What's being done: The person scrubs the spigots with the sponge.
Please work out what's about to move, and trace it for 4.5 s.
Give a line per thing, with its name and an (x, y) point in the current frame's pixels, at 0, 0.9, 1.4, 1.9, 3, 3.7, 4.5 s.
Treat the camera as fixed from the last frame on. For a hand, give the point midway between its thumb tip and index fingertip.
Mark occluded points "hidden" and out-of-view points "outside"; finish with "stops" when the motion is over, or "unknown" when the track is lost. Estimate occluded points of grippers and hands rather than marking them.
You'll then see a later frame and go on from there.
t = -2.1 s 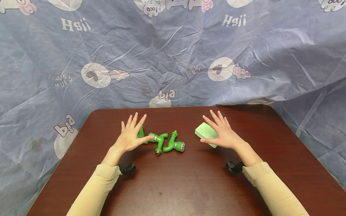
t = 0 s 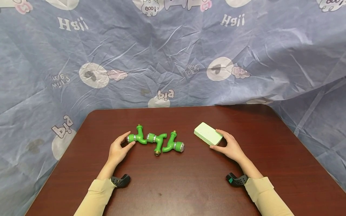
green spigot: (140, 137) (140, 132) (155, 126) (165, 124) (165, 130) (176, 133) (175, 131)
pale green sponge: (208, 134) (209, 128) (200, 123) (194, 119) (182, 126) (184, 122) (186, 121)
left hand: (136, 137) (136, 135) (149, 129) (159, 127) (168, 131) (172, 132) (171, 132)
right hand: (217, 139) (218, 131) (210, 126) (204, 121) (194, 131) (196, 127) (197, 126)

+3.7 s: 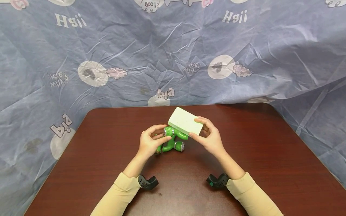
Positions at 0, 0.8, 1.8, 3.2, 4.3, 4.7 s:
green spigot: (176, 133) (176, 131) (177, 128) (173, 128) (171, 131) (171, 139)
pale green sponge: (185, 122) (187, 121) (194, 118) (193, 122) (191, 123) (186, 128)
right hand: (197, 127) (198, 126) (205, 122) (204, 125) (203, 127) (198, 132)

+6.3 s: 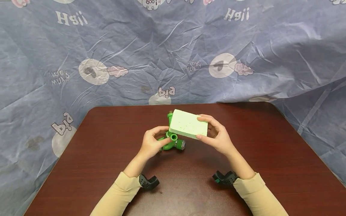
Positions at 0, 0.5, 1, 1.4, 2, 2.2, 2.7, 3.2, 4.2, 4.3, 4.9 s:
green spigot: (172, 136) (174, 131) (174, 137) (172, 129) (168, 127) (169, 127) (169, 128) (168, 128) (168, 127) (168, 128) (172, 137)
pale green sponge: (188, 124) (193, 118) (186, 125) (192, 119) (190, 124) (190, 124) (190, 125) (189, 125) (190, 123) (191, 123) (187, 127)
left hand: (175, 134) (176, 136) (176, 135) (175, 134) (173, 128) (173, 129) (172, 128) (169, 127) (167, 126) (167, 127) (171, 133)

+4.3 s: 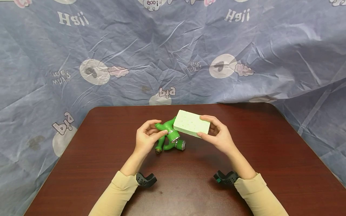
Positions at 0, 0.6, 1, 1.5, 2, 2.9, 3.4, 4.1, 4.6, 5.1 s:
green spigot: (169, 128) (173, 137) (173, 139) (173, 138) (175, 132) (169, 126) (163, 123) (163, 122) (163, 121) (164, 124)
pale green sponge: (191, 124) (187, 127) (185, 128) (186, 128) (195, 117) (194, 121) (189, 128) (193, 122) stops
left hand: (168, 127) (171, 133) (172, 135) (173, 135) (173, 135) (168, 130) (163, 127) stops
right hand: (203, 126) (200, 130) (197, 132) (199, 131) (207, 122) (206, 124) (201, 131) (205, 126) stops

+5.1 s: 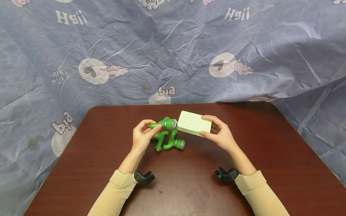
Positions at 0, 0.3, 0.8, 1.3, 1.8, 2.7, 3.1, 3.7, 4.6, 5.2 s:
green spigot: (163, 123) (163, 125) (164, 126) (166, 129) (167, 129) (173, 137) (173, 137) (171, 134) (165, 130) (169, 134)
left hand: (162, 125) (164, 126) (164, 126) (166, 129) (167, 130) (174, 133) (174, 133) (171, 128) (164, 126) (167, 131)

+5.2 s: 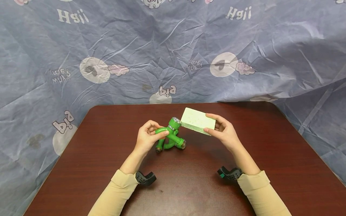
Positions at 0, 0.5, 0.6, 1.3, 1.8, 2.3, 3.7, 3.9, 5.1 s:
green spigot: (170, 134) (174, 137) (174, 136) (169, 127) (168, 127) (171, 131) (172, 132) (170, 132) (155, 119)
pale green sponge: (198, 121) (193, 122) (192, 122) (190, 122) (191, 120) (190, 121) (191, 122) (189, 123) (198, 116)
left hand: (168, 130) (174, 131) (175, 132) (170, 128) (169, 128) (173, 131) (176, 132) (176, 132) (156, 120)
right hand: (208, 123) (205, 125) (204, 125) (200, 126) (201, 125) (200, 126) (203, 125) (202, 127) (210, 119)

